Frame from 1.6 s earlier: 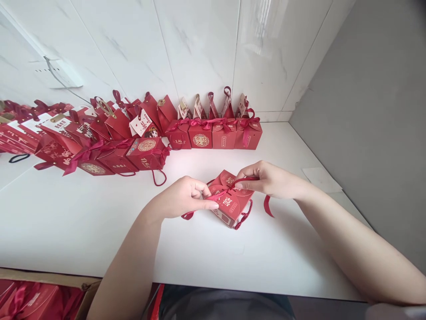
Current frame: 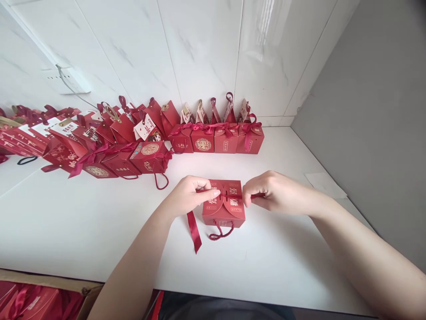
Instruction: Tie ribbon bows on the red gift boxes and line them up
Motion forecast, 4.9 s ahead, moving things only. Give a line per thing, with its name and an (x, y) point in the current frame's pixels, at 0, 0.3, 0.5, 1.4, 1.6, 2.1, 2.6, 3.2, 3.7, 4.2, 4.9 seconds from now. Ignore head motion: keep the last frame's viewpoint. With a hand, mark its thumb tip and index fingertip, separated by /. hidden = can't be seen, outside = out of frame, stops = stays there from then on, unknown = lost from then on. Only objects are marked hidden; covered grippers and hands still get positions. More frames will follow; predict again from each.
left hand: (220, 191)/(205, 202) (217, 189)/(201, 199) (216, 193)/(203, 205) (207, 187)/(204, 198) (206, 188)/(199, 199) (219, 191)/(221, 192) (219, 194)/(219, 194) (220, 191)/(217, 191) (212, 190)/(206, 189) (216, 189)/(210, 199) (214, 211)/(213, 211)
right hand: (253, 199)/(252, 211) (240, 184)/(243, 186) (242, 190)/(252, 193) (240, 185)/(242, 190) (243, 189)/(238, 193) (237, 198)/(234, 200) (242, 187)/(243, 194) (243, 194)/(255, 201) (236, 198)/(249, 202) (239, 196)/(245, 198) (243, 194)/(250, 194)

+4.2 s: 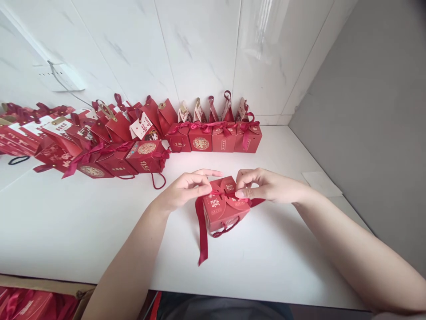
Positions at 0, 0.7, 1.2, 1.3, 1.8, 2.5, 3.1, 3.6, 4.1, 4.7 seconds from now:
red satin ribbon: (223, 193) (228, 195) (229, 194) (228, 193) (226, 191) (222, 183) (222, 186) (216, 186) (228, 190) (221, 189)
left hand: (213, 189)/(208, 199) (211, 211)/(210, 212) (223, 197)/(220, 204) (223, 193)/(219, 201) (220, 189)/(221, 199) (219, 183)/(226, 183) (220, 186)/(217, 181) (195, 168)/(197, 206) (221, 190)/(222, 186) (221, 192)/(224, 193)
right hand: (236, 196)/(242, 198) (241, 194)/(247, 194) (241, 194)/(247, 197) (242, 195)/(246, 199) (240, 195)/(236, 195) (229, 186)/(221, 185) (230, 188)/(229, 184) (239, 187)/(240, 188) (237, 196)/(235, 193) (243, 181)/(244, 195)

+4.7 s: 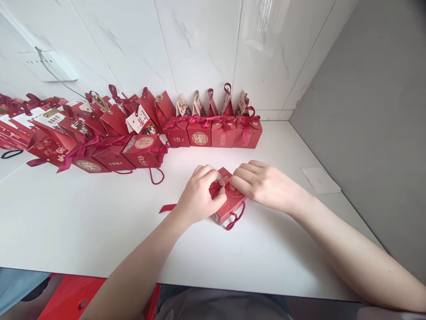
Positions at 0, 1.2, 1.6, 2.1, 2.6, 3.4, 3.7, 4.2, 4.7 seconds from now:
left hand: (219, 188)/(222, 189) (215, 187)/(210, 181) (218, 188)/(221, 191) (216, 189)/(220, 190) (206, 184)/(201, 180) (212, 198)/(199, 196) (201, 184)/(194, 180) (205, 180)/(196, 198) (218, 180)/(205, 192)
right hand: (241, 176)/(242, 191) (236, 189)/(232, 186) (235, 183)/(231, 187) (233, 184)/(236, 189) (233, 190)/(246, 195) (232, 189)/(245, 196) (233, 187)/(246, 195) (231, 185)/(243, 194) (233, 183)/(249, 192)

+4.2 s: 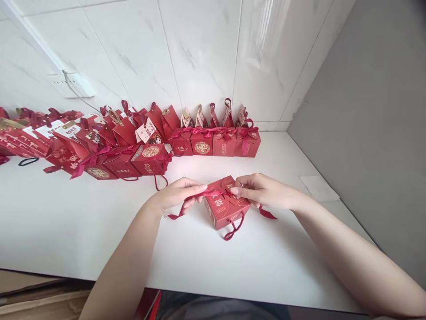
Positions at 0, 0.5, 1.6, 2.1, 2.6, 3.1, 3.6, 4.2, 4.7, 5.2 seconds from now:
red satin ribbon: (220, 193) (227, 193) (221, 187) (219, 186) (221, 181) (220, 185) (219, 187) (217, 188) (218, 190) (216, 194)
left hand: (208, 186)/(199, 203) (220, 186)/(208, 197) (215, 178)/(218, 180) (215, 184)/(217, 185) (217, 183)/(219, 183) (217, 186)/(218, 184) (220, 189)/(215, 180) (216, 183)/(218, 189) (220, 192)/(220, 197) (218, 188)/(221, 198)
right hand: (232, 190)/(244, 200) (234, 189)/(249, 197) (236, 190)/(239, 198) (232, 185)/(225, 187) (230, 178)/(221, 177) (228, 188)/(222, 187) (225, 193)/(229, 184) (225, 195)/(227, 192) (222, 196)/(226, 189) (221, 195)/(228, 192)

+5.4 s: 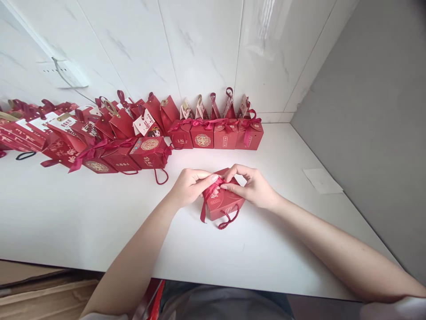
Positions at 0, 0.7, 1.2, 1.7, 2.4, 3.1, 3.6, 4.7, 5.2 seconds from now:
red satin ribbon: (216, 185) (219, 187) (218, 188) (223, 189) (225, 184) (223, 185) (224, 185) (227, 181) (227, 180)
left hand: (217, 176)/(219, 188) (224, 196)/(224, 186) (221, 183)/(223, 187) (218, 192)/(224, 188) (216, 183)/(224, 188) (217, 182)/(213, 182) (218, 181)/(219, 182) (217, 185)/(208, 188) (212, 180)/(204, 187)
right hand: (223, 187)/(227, 185) (227, 190)/(226, 194) (228, 190)/(226, 194) (233, 188)/(228, 190) (232, 180)/(228, 185) (224, 187)/(225, 187) (225, 187)/(226, 187) (236, 172)/(232, 180) (236, 177)/(247, 182)

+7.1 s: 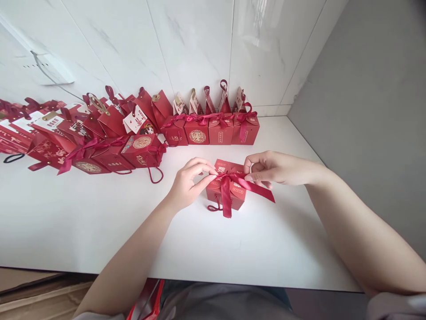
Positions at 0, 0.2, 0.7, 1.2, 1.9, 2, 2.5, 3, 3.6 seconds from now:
red satin ribbon: (229, 178) (228, 183) (232, 188) (232, 186) (229, 185) (228, 185) (231, 177) (232, 178) (231, 185)
left hand: (213, 176)/(217, 176) (210, 179)/(214, 182) (220, 190)/(232, 185) (225, 193)/(232, 190) (215, 181)/(201, 201) (216, 191)/(200, 212) (225, 194)/(222, 210) (217, 201)/(216, 212) (205, 215)/(197, 221)
right hand: (246, 181)/(251, 180) (242, 177)/(246, 176) (237, 182)/(246, 186) (234, 172)/(243, 178) (236, 178)/(244, 183) (237, 179)/(246, 183) (237, 171)/(246, 177) (243, 162)/(233, 170) (239, 174)/(252, 183)

